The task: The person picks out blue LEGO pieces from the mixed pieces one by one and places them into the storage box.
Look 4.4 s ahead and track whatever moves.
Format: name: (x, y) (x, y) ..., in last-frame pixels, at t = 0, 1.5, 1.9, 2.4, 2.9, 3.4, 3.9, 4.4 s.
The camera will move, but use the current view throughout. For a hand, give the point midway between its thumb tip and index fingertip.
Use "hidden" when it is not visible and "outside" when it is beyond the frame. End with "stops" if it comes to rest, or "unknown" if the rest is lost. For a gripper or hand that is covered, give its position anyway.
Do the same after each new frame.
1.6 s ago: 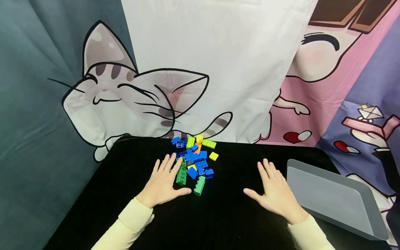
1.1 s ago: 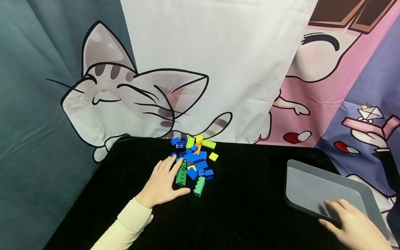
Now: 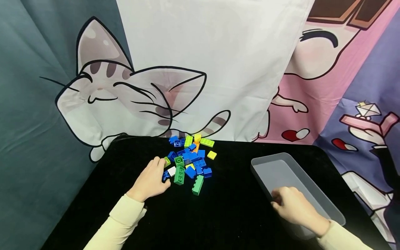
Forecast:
gray plastic tray: (296, 194) (248, 184) (249, 184) (244, 187) (241, 197) stops
blue star-shaped LEGO piece: (166, 176) (165, 176) (166, 174) (181, 174) (212, 180) (231, 191) (231, 195) (229, 195)
left hand: (166, 173) (164, 178) (165, 178) (181, 176) (214, 180) (232, 191) (232, 195) (232, 186)
right hand: (272, 203) (262, 171) (265, 175) (263, 184) (262, 193) stops

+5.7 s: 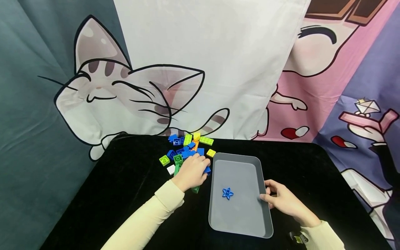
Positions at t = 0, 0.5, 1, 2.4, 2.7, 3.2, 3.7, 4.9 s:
small blue LEGO brick: (208, 169) (206, 168) (214, 180) (228, 214) stops
tall blue LEGO brick: (189, 170) (189, 170) (189, 170) (189, 170) (189, 170) (191, 171) (192, 172) (206, 174)
left hand: (208, 171) (207, 169) (216, 181) (229, 204) (218, 189) (197, 174) (191, 170) (207, 173)

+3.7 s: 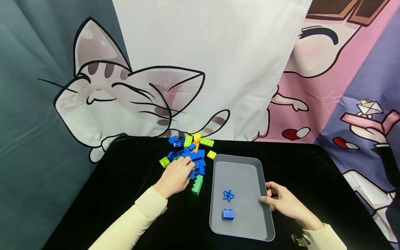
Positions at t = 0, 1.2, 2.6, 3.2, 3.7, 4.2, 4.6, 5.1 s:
tall blue LEGO brick: (193, 174) (207, 176) (231, 206) (227, 205) stops
long green LEGO brick: (198, 185) (198, 185) (198, 185) (198, 185) hidden hidden hidden (193, 195)
left hand: (191, 172) (208, 176) (231, 205) (229, 195) (214, 175) (206, 174) (204, 173) (198, 175)

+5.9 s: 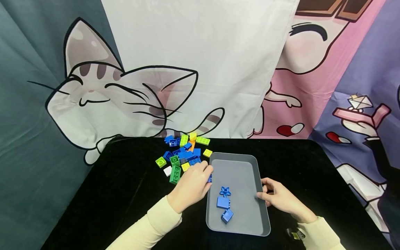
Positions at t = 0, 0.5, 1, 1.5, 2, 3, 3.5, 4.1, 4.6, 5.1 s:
square blue LEGO brick: (209, 179) (221, 191) (233, 202) (241, 207) stops
blue six-stud LEGO brick: (195, 162) (195, 162) (195, 162) (195, 162) (195, 162) hidden hidden (202, 166) (209, 169) (220, 182)
left hand: (211, 178) (224, 191) (235, 201) (240, 197) (221, 174) (198, 165) (198, 164) (200, 165) (207, 167) (219, 180)

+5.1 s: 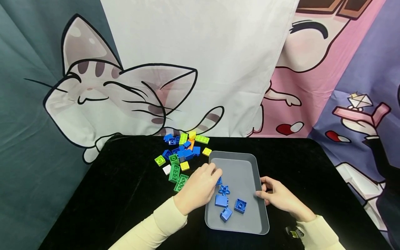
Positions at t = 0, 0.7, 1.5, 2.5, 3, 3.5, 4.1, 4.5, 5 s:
blue six-stud LEGO brick: (182, 153) (182, 153) (182, 153) (182, 155) (182, 155) (182, 156) (194, 160) (210, 175) (222, 197)
left hand: (218, 178) (223, 187) (212, 172) (182, 155) (180, 155) (181, 155) (194, 159) (211, 173) (223, 194)

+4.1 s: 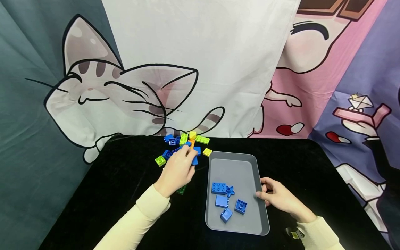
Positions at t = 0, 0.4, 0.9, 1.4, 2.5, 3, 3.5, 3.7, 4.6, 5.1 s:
blue six-stud LEGO brick: (194, 160) (211, 175) (223, 197) (220, 207) (216, 205) stops
rectangular blue LEGO brick: (189, 155) (189, 155) (189, 155) (189, 155) hidden (193, 155) (192, 157) (193, 158) (209, 172) (215, 184)
left hand: (194, 160) (211, 173) (223, 194) (226, 205) (196, 157) (191, 153) (191, 155) (191, 156) (210, 171) (217, 184)

